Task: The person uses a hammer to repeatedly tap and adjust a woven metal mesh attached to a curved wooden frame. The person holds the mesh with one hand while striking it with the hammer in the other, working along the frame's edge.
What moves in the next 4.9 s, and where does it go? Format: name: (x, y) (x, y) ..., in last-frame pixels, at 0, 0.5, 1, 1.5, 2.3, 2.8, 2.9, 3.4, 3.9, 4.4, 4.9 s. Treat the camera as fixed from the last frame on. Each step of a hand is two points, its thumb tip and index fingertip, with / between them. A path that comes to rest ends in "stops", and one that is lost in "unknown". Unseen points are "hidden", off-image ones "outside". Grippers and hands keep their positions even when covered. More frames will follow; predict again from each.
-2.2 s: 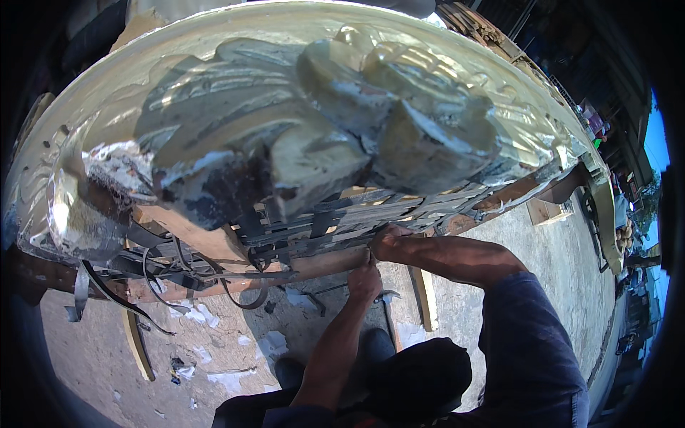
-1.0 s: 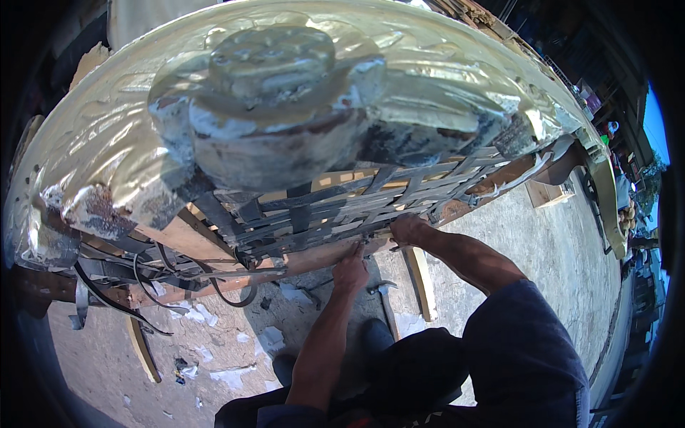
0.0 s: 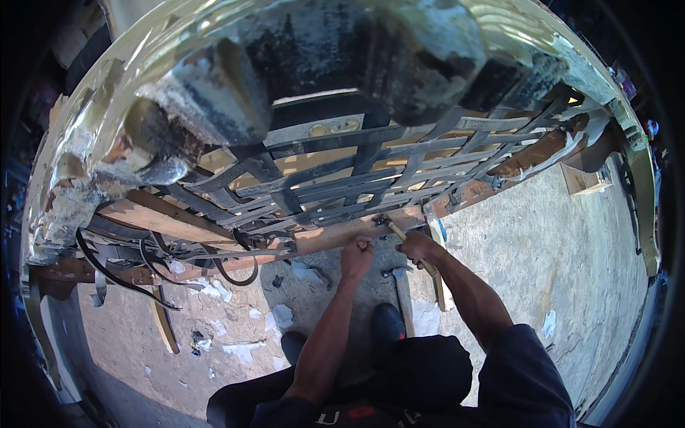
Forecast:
pincers with yellow handles: (404, 238) (406, 269) (425, 196) (407, 199) (402, 235) (408, 266) (410, 237) (415, 228) (407, 220) (417, 280) (418, 266)
left hand: (370, 243)/(369, 240) (370, 237)/(370, 224) (373, 224)/(372, 217) (374, 224)/(375, 225) (370, 226)/(366, 219) (369, 228)/(370, 214) (372, 232)/(373, 219) (380, 236)/(380, 229) (370, 237)/(372, 234) (373, 235)/(375, 223) (362, 243)/(363, 241)
right hand: (395, 247)/(405, 251) (397, 279)/(402, 277) (414, 227)/(410, 210) (404, 227)/(404, 210) (406, 242)/(412, 241) (410, 278)/(408, 262) (414, 256)/(411, 246) (386, 232)/(388, 223) (397, 235)/(403, 225) (417, 294)/(422, 283) (399, 304)/(408, 293)

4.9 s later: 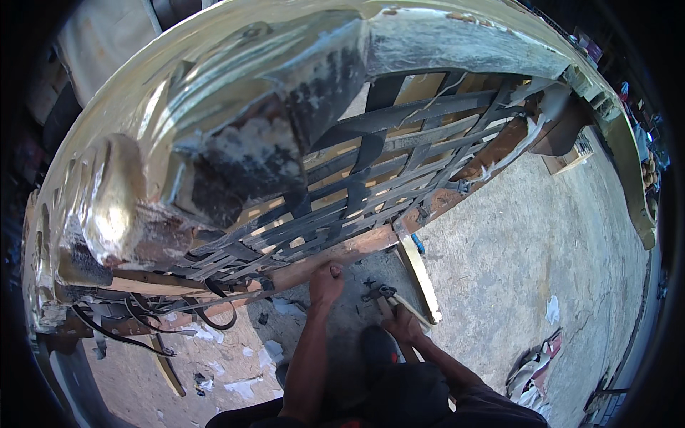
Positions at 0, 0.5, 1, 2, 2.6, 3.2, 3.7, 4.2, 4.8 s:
claw hammer with wooden handle: (395, 326) (373, 279) (376, 280) (390, 264) (402, 267) (419, 269) (454, 288) (462, 303) (462, 303)
left hand: (339, 271)/(340, 268) (325, 280)/(325, 276) (329, 281)/(328, 277) (340, 279)/(338, 275) (349, 282)/(348, 278) (362, 281)/(359, 277) (359, 282)/(356, 277) (441, 307)/(442, 301) (439, 286)/(439, 285)
right hand: (387, 324)/(395, 311) (372, 285)/(385, 267) (371, 282)/(379, 265) (386, 270)/(395, 260) (392, 268)/(402, 263) (411, 264)/(420, 257) (445, 288)/(454, 286) (388, 309)/(394, 297) (431, 321)/(442, 311)

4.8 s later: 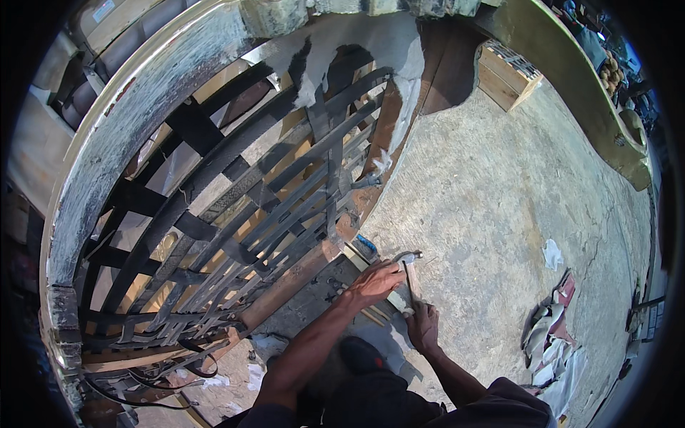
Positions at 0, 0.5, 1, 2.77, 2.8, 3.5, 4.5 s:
pincers with yellow handles: (365, 307) (365, 307) (358, 307) (364, 233) (365, 233) (402, 248) (385, 197)
left hand: (397, 282)/(397, 281) (410, 277)/(403, 270) (376, 263)/(367, 261) (364, 207)/(355, 194) (363, 206)/(354, 192) (421, 139)/(394, 120) (361, 218)/(351, 213)
right hand: (409, 314)/(419, 300) (411, 303)/(422, 299) (367, 318)/(370, 303) (350, 230)/(361, 219) (352, 231)/(363, 219) (390, 250)/(392, 240) (379, 189)/(370, 175)

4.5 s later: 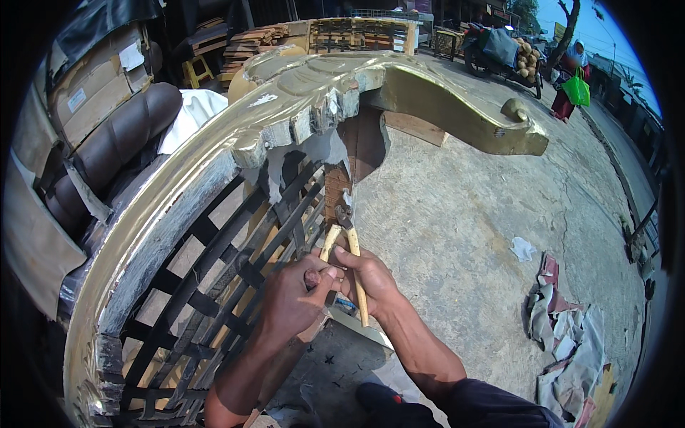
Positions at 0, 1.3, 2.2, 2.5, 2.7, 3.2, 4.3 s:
pincers with yellow handles: (346, 255) (342, 216) (338, 244) (318, 216) (329, 215) (338, 222) (382, 188)
left hand: (331, 275)/(322, 274) (292, 424)/(289, 417) (304, 400)/(302, 391) (307, 412)/(305, 404) (305, 416)/(303, 408) (298, 412)/(296, 403) (311, 418)/(304, 407)
right hand: (340, 250)/(330, 242) (322, 196)/(327, 206) (326, 235)/(324, 240) (309, 199)/(310, 206) (316, 194)/(322, 200) (334, 223)/(331, 227) (396, 211)/(408, 220)

